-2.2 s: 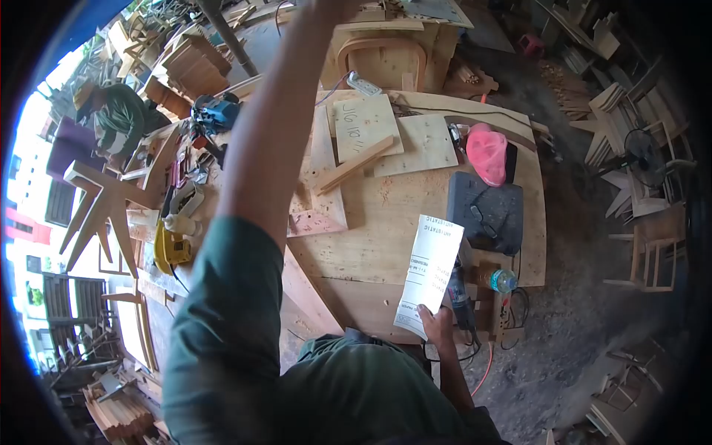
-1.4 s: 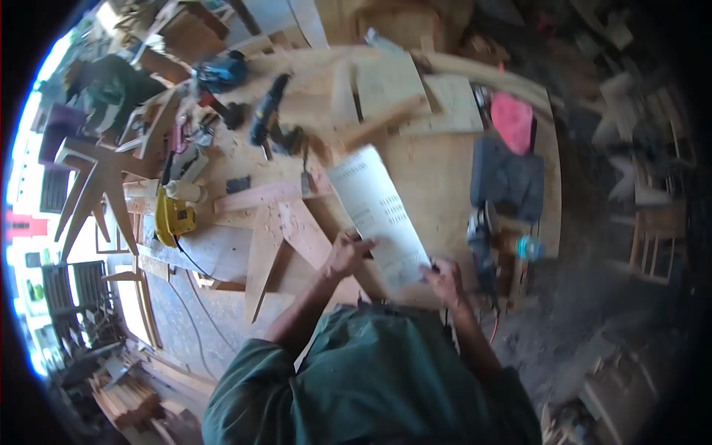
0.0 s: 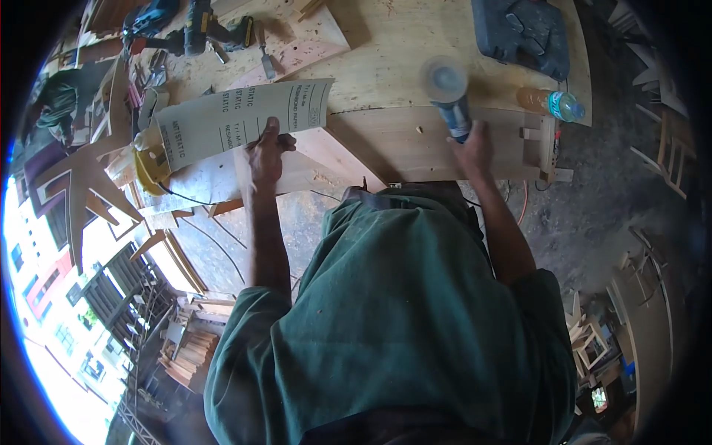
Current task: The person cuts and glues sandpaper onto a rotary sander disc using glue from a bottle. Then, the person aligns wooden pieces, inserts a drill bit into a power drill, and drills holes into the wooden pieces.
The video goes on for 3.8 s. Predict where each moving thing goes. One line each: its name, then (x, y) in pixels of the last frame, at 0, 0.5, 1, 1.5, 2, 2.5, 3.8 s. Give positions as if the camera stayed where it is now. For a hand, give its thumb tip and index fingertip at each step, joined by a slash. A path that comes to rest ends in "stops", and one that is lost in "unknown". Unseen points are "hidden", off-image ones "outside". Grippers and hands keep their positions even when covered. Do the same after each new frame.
long sandpaper sheet with printed back: (245, 118) (336, 157) (371, 136) (379, 125) (381, 119) (379, 115) (378, 106)
blue rotary disc sander: (451, 102) (435, 127) stops
left hand: (273, 119)/(275, 115) (367, 128)/(378, 103) (347, 102)/(355, 97) (368, 118)/(377, 99) (386, 94)/(384, 93) (385, 87)/(383, 88) (378, 81)/(376, 83)
right hand: (451, 138)/(472, 123) (451, 114)/(460, 114) (438, 108)/(441, 99) (430, 106)/(442, 91) (429, 107)/(442, 93) (430, 101)/(441, 88) (431, 89)/(453, 66)

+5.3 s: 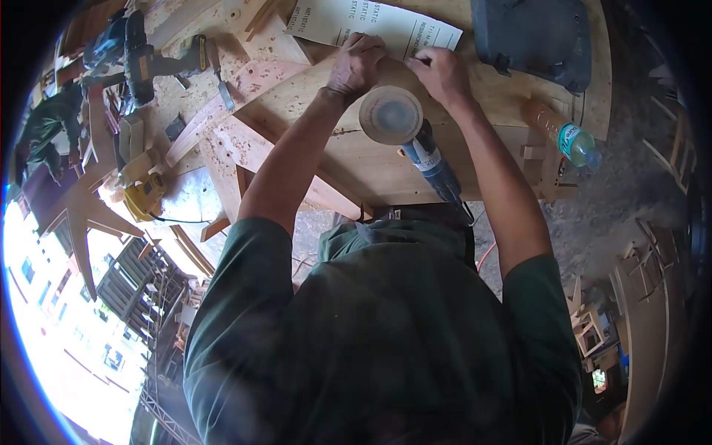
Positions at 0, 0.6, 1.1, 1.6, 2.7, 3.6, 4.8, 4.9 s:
long sandpaper sheet with printed back: (376, 26) (360, 16) (365, 25) (365, 24) (378, 27) (390, 34) (337, 18) (336, 20)
wooden-handled chisel: (219, 76) (219, 76) (217, 64) (217, 70) (341, 2) outside hidden hidden
left hand: (378, 57)/(386, 52) (378, 58)/(377, 49) (229, 85)/(226, 89) (216, 84)/(225, 78) (375, 23)/(374, 24) (392, 12)/(385, 10) (408, 9)/(395, 9) (411, 13)/(395, 12)
right hand: (411, 62)/(417, 62) (403, 53)/(413, 43) (392, 53)/(410, 17) (393, 51)/(409, 17) (392, 51)/(408, 19) (396, 50)/(405, 23) (413, 43)/(418, 19) (414, 42)/(418, 18)

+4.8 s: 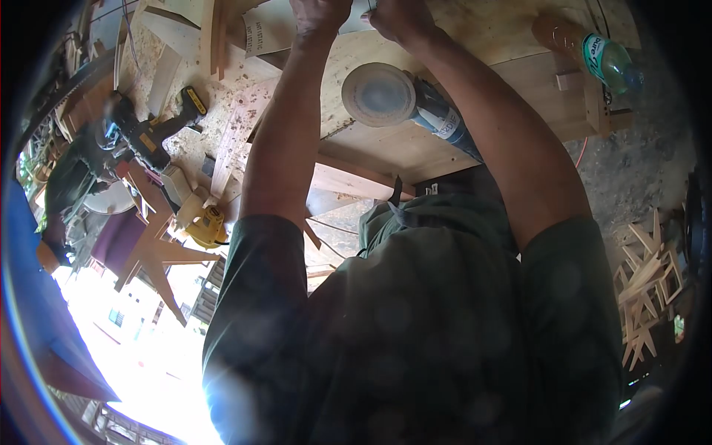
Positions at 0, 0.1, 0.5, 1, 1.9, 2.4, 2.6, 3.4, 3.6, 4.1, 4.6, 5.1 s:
long sandpaper sheet with printed back: (280, 22) (280, 24) (279, 28) (275, 30) (318, 14) (324, 7) (333, 9) (310, 18) (300, 74) outside stops
small square sandpaper piece: hidden hidden hidden hidden hidden hidden hidden hidden (235, 83) (473, 73) (343, 132) (372, 102)
wooden-handled chisel: hidden hidden hidden hidden (313, 18) (295, 6) outside outside outside outside outside outside
left hand: outside outside outside outside/(337, 10) (349, 24)/(339, 35) (331, 26)/(329, 32) outside (141, 13)/outside (161, 22)/(205, 22) outside (306, 111)/(346, 109) (354, 112)/(349, 115)
right hand: (372, 5)/outside (372, 4)/outside outside outside (381, 5)/outside (363, 13)/outside (363, 3)/outside outside (160, 9)/(213, 4) (490, 35)/(489, 31) (400, 136)/(383, 134) (404, 96)/(413, 80)

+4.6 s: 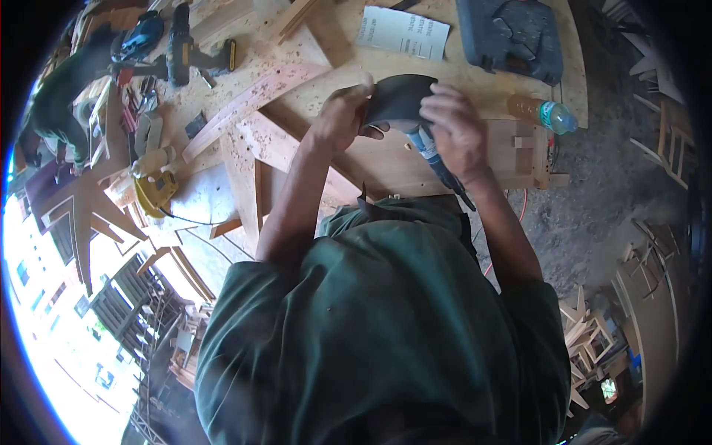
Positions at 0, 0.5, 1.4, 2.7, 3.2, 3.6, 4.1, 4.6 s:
small square sandpaper piece: (398, 100) (399, 106) (398, 105) (443, 69) stops
blue rotary disc sander: (424, 145) (424, 145) (424, 145) (424, 145) (414, 122) stops
plastic bottle of amber glue: (543, 113) (543, 113) (543, 113) (388, 86) (349, 89) (368, 81) (376, 84) (378, 87)
left hand: (371, 81)/(386, 99) (383, 109)/(373, 112) (381, 106)/(372, 113) (337, 67)/(373, 61) (390, 112)/(372, 88) (409, 99)/(391, 80) (413, 102)/(400, 86) (401, 102)/(390, 85)
right hand: (434, 115)/(429, 106) (419, 112)/(426, 106) (443, 113)/(463, 108) (399, 129)/(426, 59) (420, 157)/(432, 119) stops

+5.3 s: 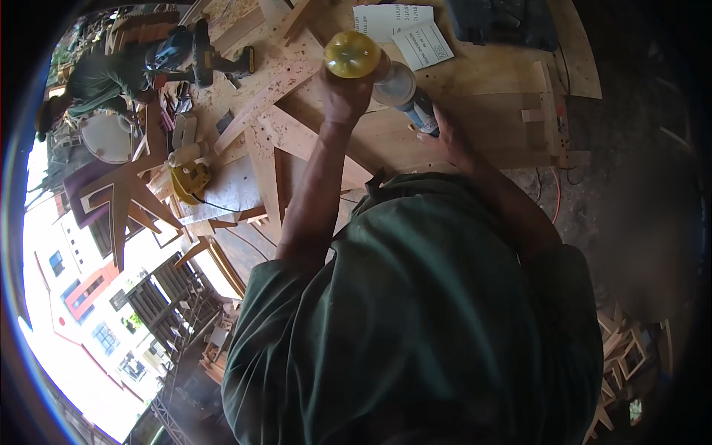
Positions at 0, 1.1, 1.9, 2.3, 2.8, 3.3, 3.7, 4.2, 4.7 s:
blue rotary disc sander: (412, 102) (388, 89) (388, 86) (389, 82) (388, 88) (390, 87) (389, 86) (396, 92) (403, 92)
plastic bottle of amber glue: (356, 58) (330, 64) (361, 100) (365, 90) (355, 86) (333, 73) (336, 66) (369, 71) (343, 81)
left hand: (375, 66)/(365, 57) (378, 73)/(368, 66) (392, 97)/(386, 87) (393, 93)/(387, 82) (388, 92)/(380, 81) (381, 80)/(369, 70) (381, 76)/(371, 70) (390, 81)/(383, 73) (387, 83)/(375, 73)
right hand: (420, 136)/(432, 102) (377, 107)/(392, 57) (384, 110)/(391, 63) (383, 109)/(394, 61) (383, 111)/(394, 63) (383, 108)/(396, 61) (382, 111)/(396, 61) (381, 113)/(396, 62) (402, 116)/(416, 68)

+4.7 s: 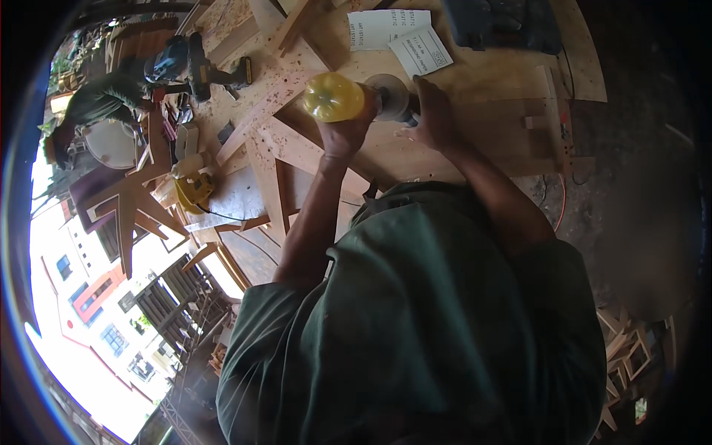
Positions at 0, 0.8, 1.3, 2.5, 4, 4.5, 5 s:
plastic bottle of amber glue: (337, 98) (334, 101) (325, 76) (338, 59) (327, 111) (326, 111) (321, 113)
left hand: (382, 98)/(370, 88) (384, 100)/(371, 92) (374, 83)/(362, 77) (382, 73)/(375, 68) (374, 110)/(362, 98) (362, 109)/(356, 106) (369, 105)/(356, 98)
right hand: (400, 128)/(413, 78) (411, 129)/(420, 87) (411, 132)/(410, 90) stops

